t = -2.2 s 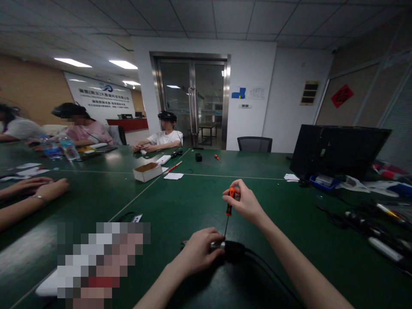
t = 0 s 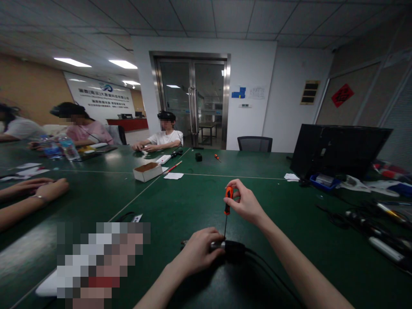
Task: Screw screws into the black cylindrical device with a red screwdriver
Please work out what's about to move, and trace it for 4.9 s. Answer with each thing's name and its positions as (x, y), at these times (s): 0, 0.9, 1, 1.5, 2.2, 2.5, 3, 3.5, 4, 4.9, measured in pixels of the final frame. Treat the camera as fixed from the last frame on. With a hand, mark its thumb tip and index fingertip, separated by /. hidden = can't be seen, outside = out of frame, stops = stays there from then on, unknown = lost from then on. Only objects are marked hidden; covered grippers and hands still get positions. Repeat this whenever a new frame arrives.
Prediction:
red and black screwdriver: (227, 210) (226, 210) (228, 211) (239, 196) (246, 231) (246, 231) (243, 227) (230, 209) stops
right hand: (225, 200)/(226, 190) (225, 199)/(224, 188) (224, 199)/(227, 189) (234, 195)/(226, 190) (224, 241)/(223, 241) (226, 239)/(222, 240) (228, 233)/(221, 232) (226, 198)/(228, 190) (224, 201)/(226, 192) (224, 201)/(229, 188)

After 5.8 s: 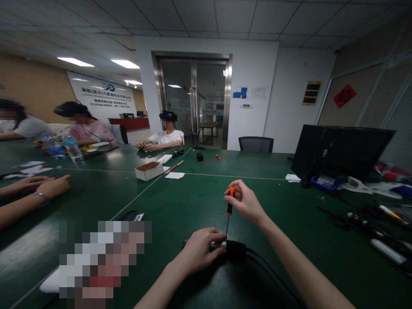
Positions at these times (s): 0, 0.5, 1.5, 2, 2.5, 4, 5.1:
red and black screwdriver: (229, 211) (240, 211) (278, 244) (333, 276) (387, 307) (288, 288) hidden
black cylindrical device with silver band and cable: (219, 245) (219, 246) (218, 242) (218, 244) (218, 246) (230, 262) hidden
left hand: (223, 250)/(226, 247) (223, 251)/(227, 243) (224, 248)/(226, 243) (224, 248)/(226, 241) (224, 249)/(226, 242) (211, 230)/(215, 228) (217, 237)/(223, 241)
right hand: (224, 198)/(229, 190) (227, 209)/(226, 208) (245, 243)/(241, 241) unknown

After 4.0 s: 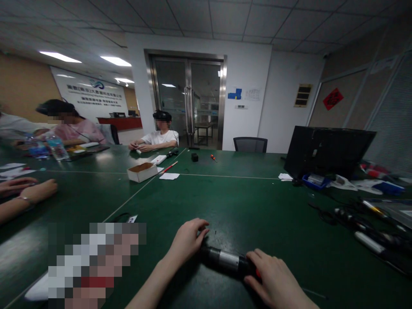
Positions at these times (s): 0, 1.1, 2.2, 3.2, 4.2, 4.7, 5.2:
red and black screwdriver: (280, 282) hidden (242, 245) (288, 260) (401, 259) (402, 260) (399, 258)
black cylindrical device with silver band and cable: (225, 260) hidden (353, 241) stops
left hand: (206, 230)/(210, 228) (212, 236)/(218, 240) (219, 247)/(221, 244) (218, 252)/(223, 242) (220, 250)/(220, 250) stops

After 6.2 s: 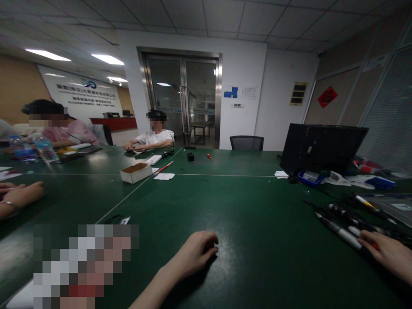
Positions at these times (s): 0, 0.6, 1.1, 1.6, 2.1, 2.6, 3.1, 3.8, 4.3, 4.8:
red and black screwdriver: (383, 249) (384, 252) (326, 248) (266, 243) (249, 239) (251, 247) (249, 209) (233, 216) (230, 215) (222, 229)
black cylindrical device with silver band and cable: (346, 236) (347, 235) (312, 230) (229, 245) (211, 250) stops
left hand: (216, 250)/(217, 251) (216, 252)/(218, 251) (216, 251)/(218, 251) (218, 252)/(220, 240) (209, 263)/(214, 246) (213, 261)/(214, 248) (216, 257)/(217, 250) (218, 256)/(221, 251) stops
right hand: (362, 238)/(360, 240) (360, 243)/(363, 247) (318, 239)/(318, 237) (244, 257)/(241, 247) (227, 265)/(223, 242) (234, 260)/(230, 250) (243, 217)/(237, 205) (240, 207)/(246, 200) (235, 213)/(248, 198) (227, 226)/(225, 204)

